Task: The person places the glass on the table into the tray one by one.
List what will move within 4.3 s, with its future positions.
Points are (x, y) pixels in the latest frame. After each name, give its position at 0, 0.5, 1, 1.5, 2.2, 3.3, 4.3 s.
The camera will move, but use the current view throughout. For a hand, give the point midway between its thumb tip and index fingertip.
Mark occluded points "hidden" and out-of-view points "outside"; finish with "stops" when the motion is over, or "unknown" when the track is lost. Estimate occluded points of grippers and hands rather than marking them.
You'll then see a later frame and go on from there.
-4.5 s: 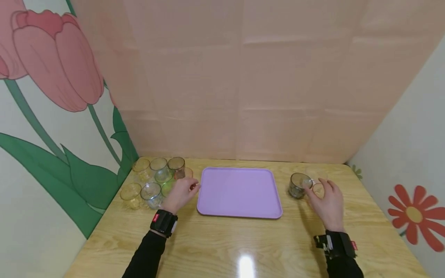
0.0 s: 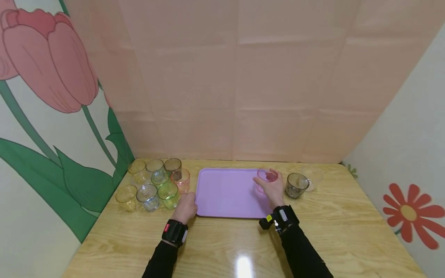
pink transparent glass: (266, 181) (264, 179) (264, 177) (264, 175) (264, 172) stops

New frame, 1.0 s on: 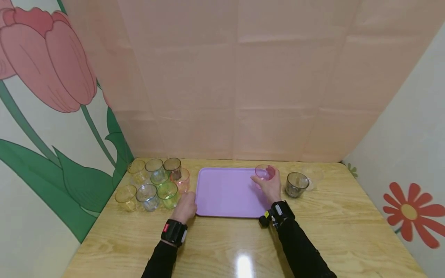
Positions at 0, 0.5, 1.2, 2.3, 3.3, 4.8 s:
right hand: (272, 171) (273, 169) (272, 168) (273, 167) (275, 171) (288, 167)

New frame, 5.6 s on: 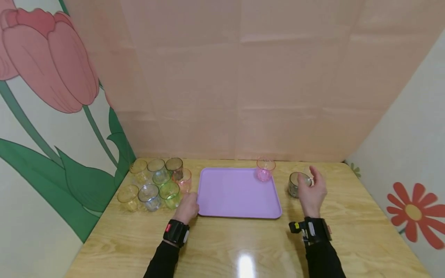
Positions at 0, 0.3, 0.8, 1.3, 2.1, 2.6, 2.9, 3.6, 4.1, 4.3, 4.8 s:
dark gray transparent glass: (298, 185) (298, 185) (299, 184) (298, 185) (294, 186) (293, 187) (292, 188) (293, 188) (286, 186) (285, 186) (276, 186)
right hand: (317, 171) (314, 174) (310, 178) (308, 181) (303, 181) (303, 181) (305, 183) (302, 179) (294, 178) (293, 178) (284, 178)

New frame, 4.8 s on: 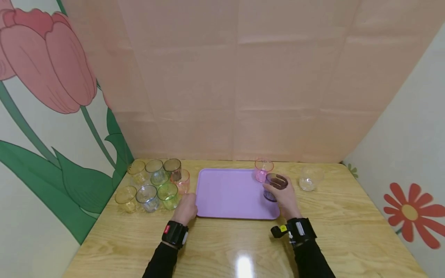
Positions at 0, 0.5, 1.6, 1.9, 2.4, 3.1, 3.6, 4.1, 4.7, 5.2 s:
right hand: (283, 179) (279, 181) (277, 181) (276, 181) (278, 182) (290, 180) (313, 175) (328, 179) (328, 178) (326, 174)

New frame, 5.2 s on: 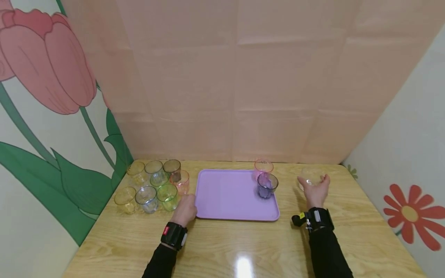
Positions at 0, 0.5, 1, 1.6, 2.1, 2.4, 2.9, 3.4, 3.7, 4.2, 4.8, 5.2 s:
clear colorless glass: (310, 179) (308, 180) (301, 182) (297, 183) (295, 184) (293, 184) (287, 185) (280, 196) (277, 200) (273, 203) stops
right hand: (325, 175) (321, 175) (313, 171) (309, 174) (306, 177) (304, 177) (295, 179) (289, 192) (288, 198) (285, 202) stops

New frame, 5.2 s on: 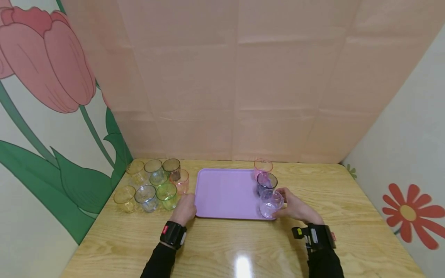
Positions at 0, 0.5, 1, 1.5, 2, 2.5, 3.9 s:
left hand: (204, 206) (204, 206) (204, 206) (204, 206) (205, 204) (205, 197) (187, 194)

